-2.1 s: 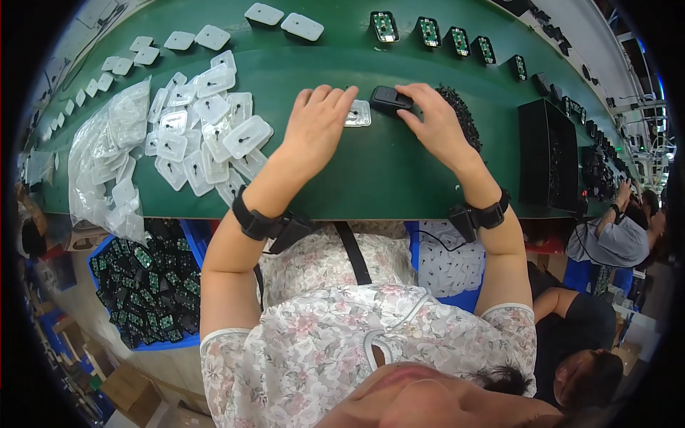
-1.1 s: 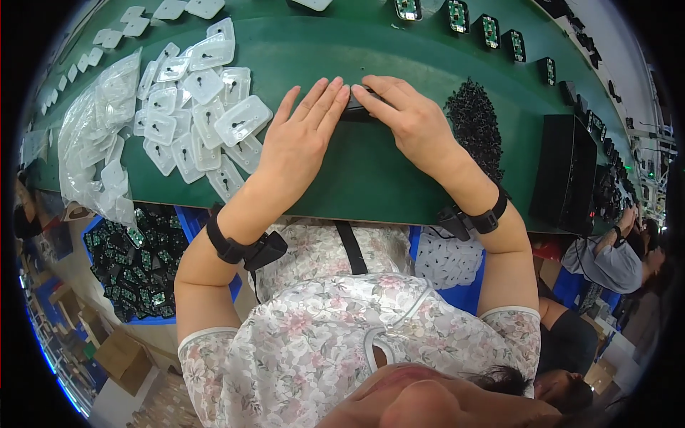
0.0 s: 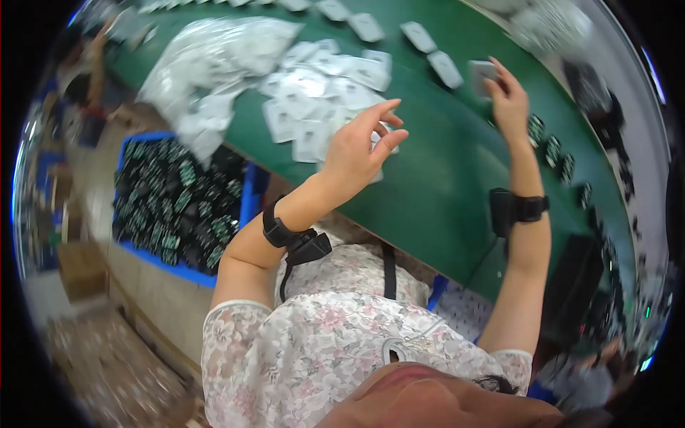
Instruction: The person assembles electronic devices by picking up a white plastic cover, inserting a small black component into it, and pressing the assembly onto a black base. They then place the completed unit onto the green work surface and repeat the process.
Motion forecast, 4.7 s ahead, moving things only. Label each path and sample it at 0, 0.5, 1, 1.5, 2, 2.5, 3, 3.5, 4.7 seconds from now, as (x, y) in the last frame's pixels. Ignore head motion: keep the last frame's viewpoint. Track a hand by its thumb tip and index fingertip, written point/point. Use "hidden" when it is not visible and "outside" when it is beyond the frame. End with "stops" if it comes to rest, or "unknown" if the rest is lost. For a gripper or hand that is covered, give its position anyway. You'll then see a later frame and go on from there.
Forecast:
small black pin: hidden hidden hidden hidden hidden (497, 163) (486, 172) hidden (485, 170)
left hand: (398, 133)/(390, 104) (201, 106)/(204, 96) (212, 72)/(198, 71) (203, 61)/(197, 62) (479, 147)/(475, 144) (478, 162)/(490, 157) (473, 168)/(483, 165) (470, 170)/(492, 170) (479, 170)/(475, 170)
right hand: (486, 79)/(489, 59) (486, 69)/(490, 68) (488, 65)/(489, 66) (543, 184)/(552, 175) (524, 203)/(529, 204) (502, 167)/(498, 166) (492, 174)/(488, 173) (494, 178)/(487, 178) (492, 176)/(503, 174)

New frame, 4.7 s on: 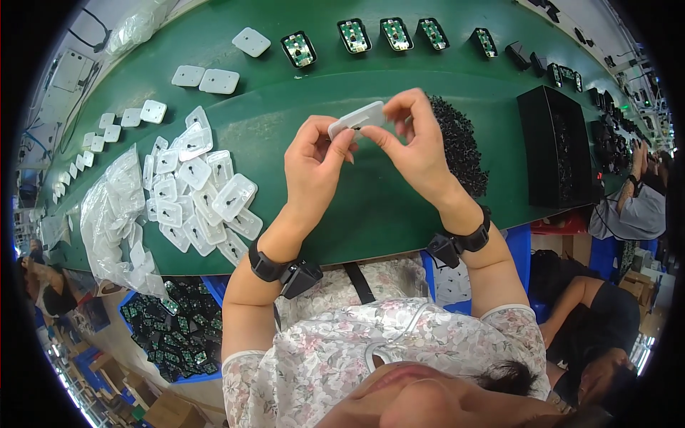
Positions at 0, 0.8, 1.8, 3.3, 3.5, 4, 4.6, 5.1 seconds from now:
white plastic cover: (358, 120) (314, 148) (332, 159) hidden hidden (320, 140) (293, 137) (266, 53)
black device base: (299, 49) (299, 49) (349, 116) (316, 162) (319, 163) (308, 134) (289, 173) (276, 96)
small black pin: (356, 127) (310, 142) (336, 159) hidden hidden hidden hidden hidden
left hand: (350, 132)/(346, 135) (295, 130)/(299, 127) (310, 171)/(317, 141) (279, 189)/(307, 155) (295, 187)/(309, 154) (312, 147)/(302, 135) (282, 145)/(291, 140) (146, 239)/(141, 232)
right hand: (370, 126)/(380, 113) (334, 95)/(347, 73) (356, 117)/(352, 96) (341, 170)/(318, 153) (344, 168)/(320, 153) (328, 132)/(315, 114) (294, 130)/(290, 103) (275, 33)/(268, 24)

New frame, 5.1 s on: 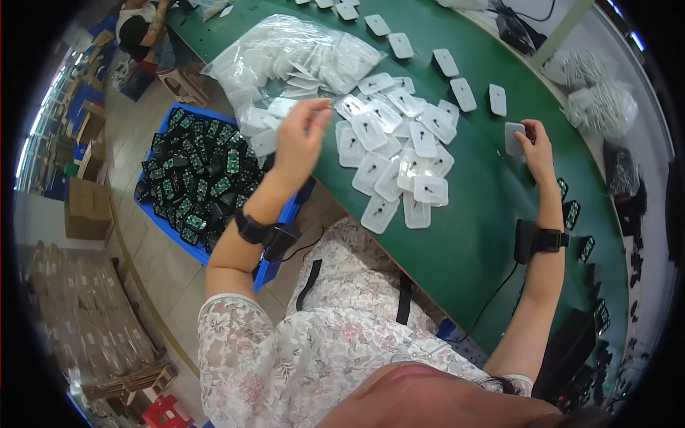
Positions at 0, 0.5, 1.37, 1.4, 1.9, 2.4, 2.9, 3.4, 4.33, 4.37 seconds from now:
white plastic cover: (515, 139) (516, 130) (507, 122) stops
black device base: (496, 168) (507, 134) (500, 128) stops
white plastic cover: hidden hidden (443, 119) (465, 137) (507, 221) (503, 234) (505, 234) (510, 232) (493, 216) (489, 213)
small black pin: hidden hidden hidden hidden (529, 249) (506, 235) (503, 236) (503, 233) (491, 210) (487, 208)
left hand: (327, 112)/(327, 102) (296, 106)/(280, 101) (423, 122)/(424, 105) (445, 138)/(449, 117) (503, 220)/(512, 215) (497, 232)/(505, 233) (496, 233)/(507, 228) (501, 234)/(500, 232) (490, 196)/(491, 197) (488, 195)/(489, 194)
right hand: (520, 130)/(521, 119) (517, 121)/(514, 114) (531, 274)/(539, 271) (531, 272)/(537, 270) (535, 248)/(535, 249) (514, 237)/(511, 236) (507, 243)/(507, 242) (505, 238)/(508, 240) (512, 225)/(520, 220) (515, 217)/(523, 211)

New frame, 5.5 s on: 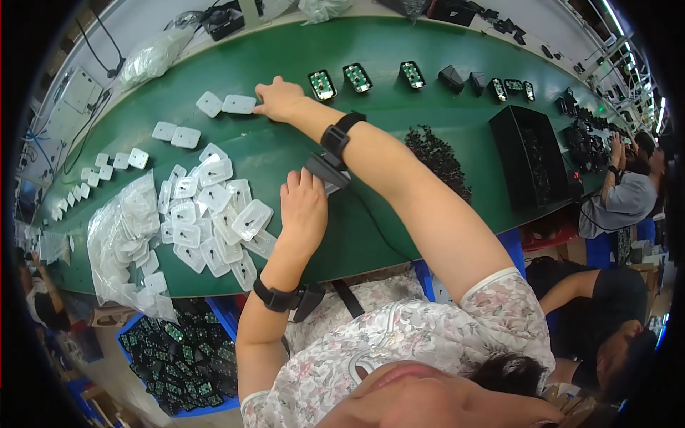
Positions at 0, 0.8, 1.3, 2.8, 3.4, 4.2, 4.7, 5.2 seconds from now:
white plastic cover: (331, 186) (331, 184) (330, 192) (270, 110) (274, 90) (241, 106) stops
black device base: (264, 104) (352, 144) (325, 177) hidden (272, 99) (245, 118) stops
white plastic cover: hidden hidden hidden hidden hidden (140, 254) (323, 176) (336, 170)
left hand: (319, 193)/(315, 173) (313, 198)/(318, 163) (302, 202)/(306, 167) (272, 228)/(255, 204) (142, 287)/(137, 280) (139, 261)/(133, 252) (311, 179)/(315, 158) (328, 167)/(330, 157)
right hand: (258, 112)/(260, 93) (352, 165)/(346, 142) (337, 183)/(326, 163) (277, 105)/(275, 94) (283, 78)/(282, 64) (422, 123)/(422, 117) (409, 123)/(410, 117) (354, 149)/(357, 148)

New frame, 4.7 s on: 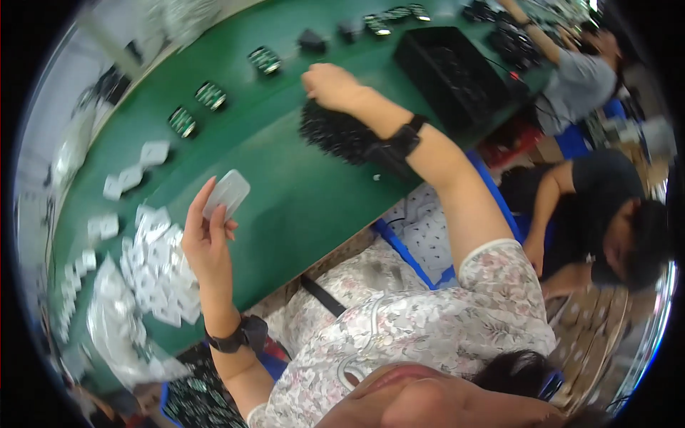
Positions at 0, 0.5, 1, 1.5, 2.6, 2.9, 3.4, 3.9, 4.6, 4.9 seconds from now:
white plastic cover: (227, 196) (244, 180) (234, 189) (232, 186) (240, 179) (234, 178) (248, 205) (253, 193) (246, 215) (252, 217)
black device base: (182, 122) (182, 122) (182, 122) (182, 122) (182, 122) (182, 122) (172, 128) (237, 136) (240, 202) (244, 207)
left hand: (217, 205)/(211, 183) (232, 183)/(231, 172) (231, 192)/(232, 183) (236, 191)/(232, 179) (237, 189)/(237, 187) (225, 184)/(230, 180) (249, 189)/(234, 186) (261, 213)/(244, 184) (228, 229)/(223, 196) (235, 237)/(235, 202)
right hand: (312, 92)/(311, 86) (242, 156)/(247, 153) (240, 180)/(238, 180) (248, 182)/(249, 177) (249, 184)/(250, 170) (243, 178)/(246, 166) (165, 137)/(177, 106) (247, 142)/(231, 122) (253, 193)/(237, 186) (258, 197)/(241, 191)

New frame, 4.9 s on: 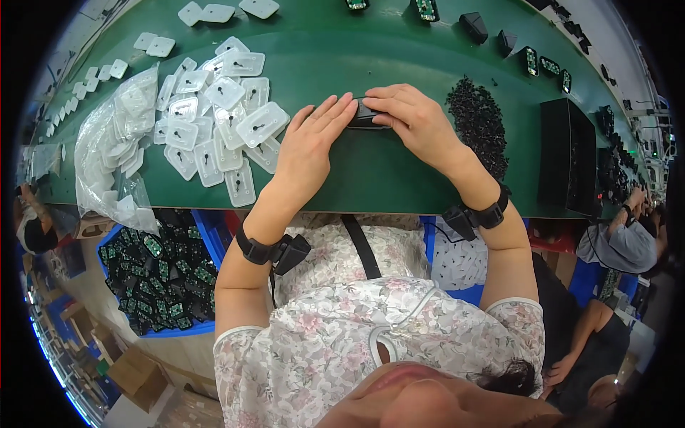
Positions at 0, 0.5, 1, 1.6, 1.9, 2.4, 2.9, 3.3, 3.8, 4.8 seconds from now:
white plastic cover: (366, 128) (357, 97) (344, 57) outside outside stops
black device base: (365, 113) (368, 112) (334, 54) (313, 21) (303, 5) stops
white plastic cover: hidden hidden hidden hidden hidden (121, 159) (222, 142) (335, 138) (392, 81) (402, 86)
small black pin: hidden hidden hidden hidden hidden hidden hidden hidden (421, 70) (396, 90)
left hand: (323, 134)/(353, 103) (336, 138)/(357, 105) (344, 90)/(328, 77) (133, 185)/(126, 177) (154, 156)/(139, 149) (114, 149)/(111, 145) (348, 142)/(346, 122) (318, 145)/(336, 123) (385, 89)/(393, 70) (389, 97)/(390, 91)
right hand: (380, 117)/(369, 99) (385, 122)/(375, 103) (350, 54)/(346, 27) outside outside (477, 41)/(477, 36) (454, 80)/(467, 73) (459, 85)/(465, 82) (427, 75)/(422, 65) (408, 95)/(414, 97)

